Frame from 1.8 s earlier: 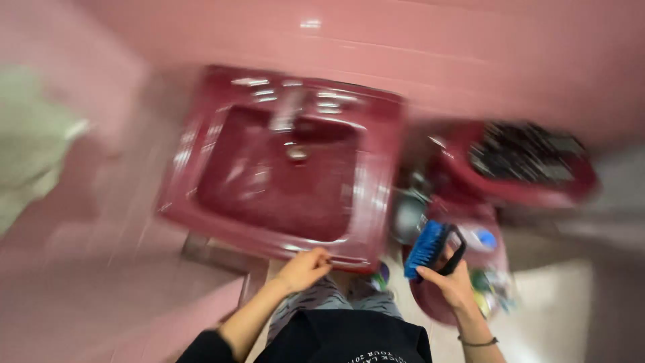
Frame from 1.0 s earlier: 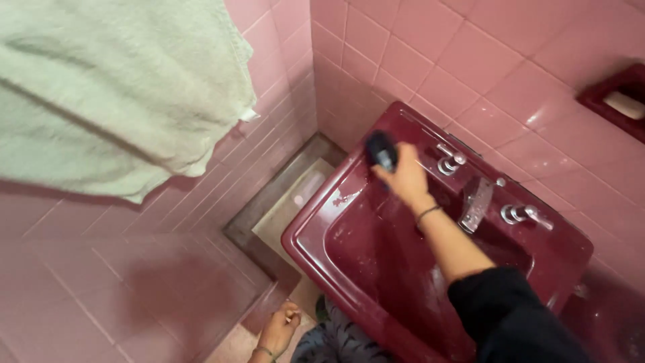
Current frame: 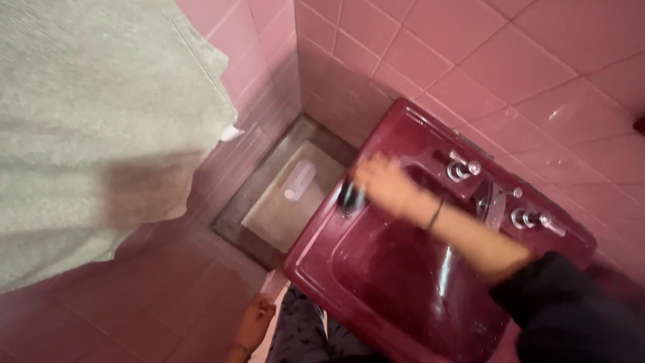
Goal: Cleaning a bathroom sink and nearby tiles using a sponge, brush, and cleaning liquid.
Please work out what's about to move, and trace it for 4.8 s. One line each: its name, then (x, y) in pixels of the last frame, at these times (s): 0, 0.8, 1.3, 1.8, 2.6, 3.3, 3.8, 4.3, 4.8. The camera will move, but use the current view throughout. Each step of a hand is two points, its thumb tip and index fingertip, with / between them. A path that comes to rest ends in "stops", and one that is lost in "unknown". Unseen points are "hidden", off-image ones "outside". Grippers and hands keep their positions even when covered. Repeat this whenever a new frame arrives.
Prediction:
blue scrub brush with black handle: (352, 195) (375, 139) (331, 182) (387, 128) (389, 98) (355, 181) (298, 293) (341, 318) (339, 280)
left hand: (274, 306)/(271, 298) (271, 306)/(269, 300) (270, 307)/(267, 300) (272, 304)/(269, 297) (264, 304)/(263, 295) (257, 292)/(257, 283) (250, 275)/(250, 266) (244, 292)/(247, 282) (240, 304)/(241, 293)
right hand: (368, 185)/(361, 180) (376, 159)/(392, 130) (360, 171)/(359, 166) (381, 144)/(406, 112) (385, 119)/(393, 86) (351, 195)/(364, 181) (302, 314)/(300, 285) (335, 332)/(336, 300) (334, 297)/(347, 271)

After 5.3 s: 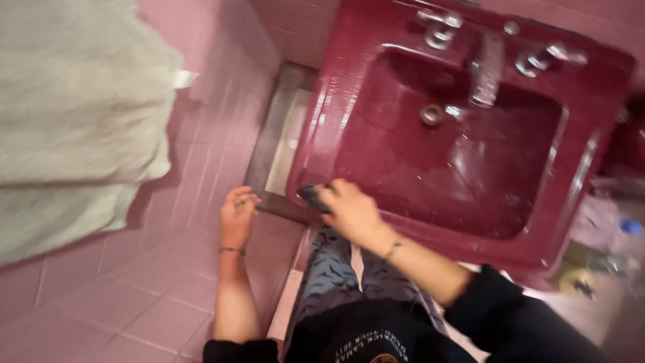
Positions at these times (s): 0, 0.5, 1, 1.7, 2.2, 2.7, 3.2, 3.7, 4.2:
blue scrub brush with black handle: (315, 199) (403, 206) (408, 200) (330, 38) (337, 124) (354, 77) (300, 97) outside outside
left hand: (251, 199)/(250, 190) (264, 179)/(263, 172) (270, 159)/(268, 152) (249, 157)/(247, 147) (237, 150)/(235, 144) (246, 150)/(245, 143) (249, 119)/(248, 113) (238, 97)/(239, 88) (230, 69)/(232, 62)
right hand: (326, 218)/(317, 188) (393, 222)/(418, 212) (399, 215)/(418, 205) (330, 55)/(340, 30) (332, 123)/(349, 104) (351, 76)/(358, 69) (309, 111)/(313, 88) (330, 10)/outside outside

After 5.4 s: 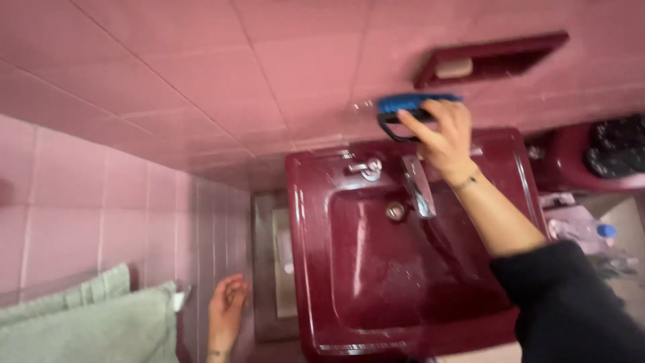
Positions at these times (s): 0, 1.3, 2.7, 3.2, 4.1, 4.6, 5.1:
blue scrub brush with black handle: (413, 113) (408, 139) (304, 72) (405, 199) (429, 232) (433, 227) (393, 253)
left hand: (241, 288)/(240, 277) (306, 312)/(300, 299) (246, 316)/(242, 303) (289, 284)/(286, 272) (371, 180)/(367, 181) (373, 178)/(366, 180) (318, 192)/(307, 185)
right hand: (421, 133)/(402, 115) (394, 154)/(418, 117) (308, 85)/(345, 56) (427, 189)/(406, 182) (437, 217)/(419, 224) (432, 206)/(418, 215) (388, 266)/(396, 245)

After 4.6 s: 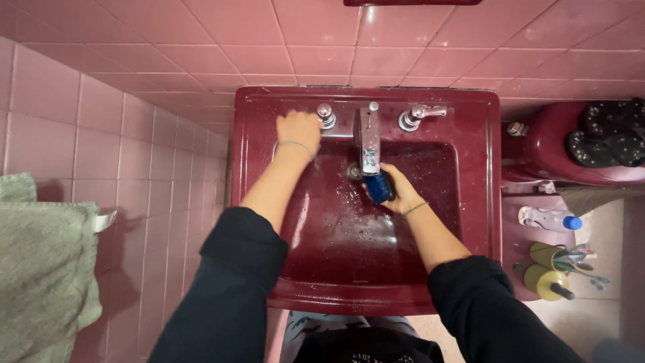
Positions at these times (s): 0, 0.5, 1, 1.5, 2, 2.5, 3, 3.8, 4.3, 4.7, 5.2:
blue scrub brush with black handle: (378, 187) (325, 206) (233, 169) (256, 210) (297, 183) (295, 208) (315, 190) (275, 253) (305, 261) (343, 275) (340, 269)
left hand: (317, 125)/(312, 127) (235, 123)/(228, 114) (179, 244)/(177, 236) (184, 244)/(185, 235) (209, 239)/(212, 228) (211, 247)/(213, 237) (210, 265)/(212, 253) (195, 287)/(197, 276) (178, 294)/(182, 282) (204, 294)/(202, 283) (230, 301)/(229, 291)
right hand: (380, 164)/(366, 173) (317, 217)/(330, 198) (236, 189)/(221, 160) (250, 220)/(265, 189) (287, 182)/(303, 164) (291, 217)/(308, 189) (310, 198)/(325, 180) (284, 268)/(270, 249) (297, 251)/(303, 241) (314, 270)/(324, 256) (321, 259)/(333, 245)

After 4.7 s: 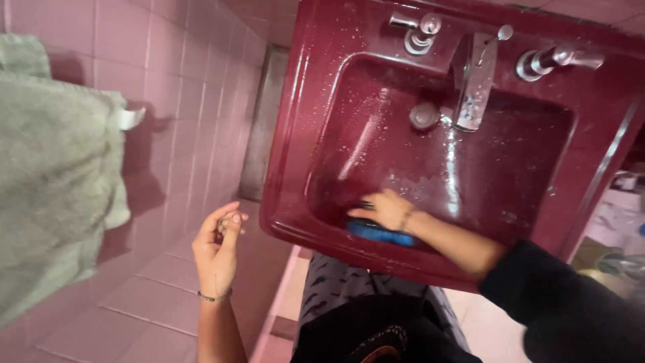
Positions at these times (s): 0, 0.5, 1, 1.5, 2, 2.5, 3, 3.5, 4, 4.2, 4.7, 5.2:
blue scrub brush with black handle: (379, 228) (377, 220) (441, 234) (373, 193) (415, 164) (383, 199) (435, 195) (440, 221) (407, 212) (437, 190) (389, 168) (390, 152)
left hand: (239, 216)/(237, 203) (264, 229)/(263, 218) (274, 232)/(272, 219) (262, 241)/(259, 228) (252, 203)/(249, 196) (257, 186)/(263, 180) (255, 188)/(255, 187) (258, 186)/(258, 184) (257, 185)/(258, 183) (254, 185)/(255, 182) stops
right hand: (351, 216)/(360, 202) (361, 206)/(373, 194) (399, 223)/(396, 209) (361, 200)/(371, 195) (409, 178)/(423, 155) (385, 216)/(380, 188) (424, 211)/(424, 189) (423, 230)/(421, 207) (404, 229)/(406, 206) (430, 202)/(445, 181) (390, 178)/(411, 161) (384, 164)/(401, 150)

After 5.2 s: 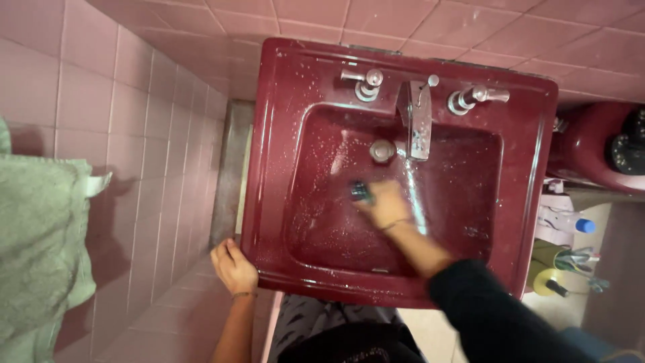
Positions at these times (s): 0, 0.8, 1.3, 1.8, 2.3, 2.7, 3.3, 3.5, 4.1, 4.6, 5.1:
blue scrub brush with black handle: (361, 193) (342, 167) (348, 132) (378, 133) (398, 136) (352, 125) (325, 130) (338, 132) (326, 152) (340, 133) (352, 140)
right hand: (358, 205)/(371, 189) (337, 182)/(358, 161) (344, 137)/(345, 121) (377, 150)/(365, 128) (387, 139)/(397, 131) (337, 134)/(358, 117) (316, 140)/(330, 125) (332, 143)/(345, 122) (318, 151)/(332, 142) (345, 140)/(333, 124) (355, 152)/(343, 132)

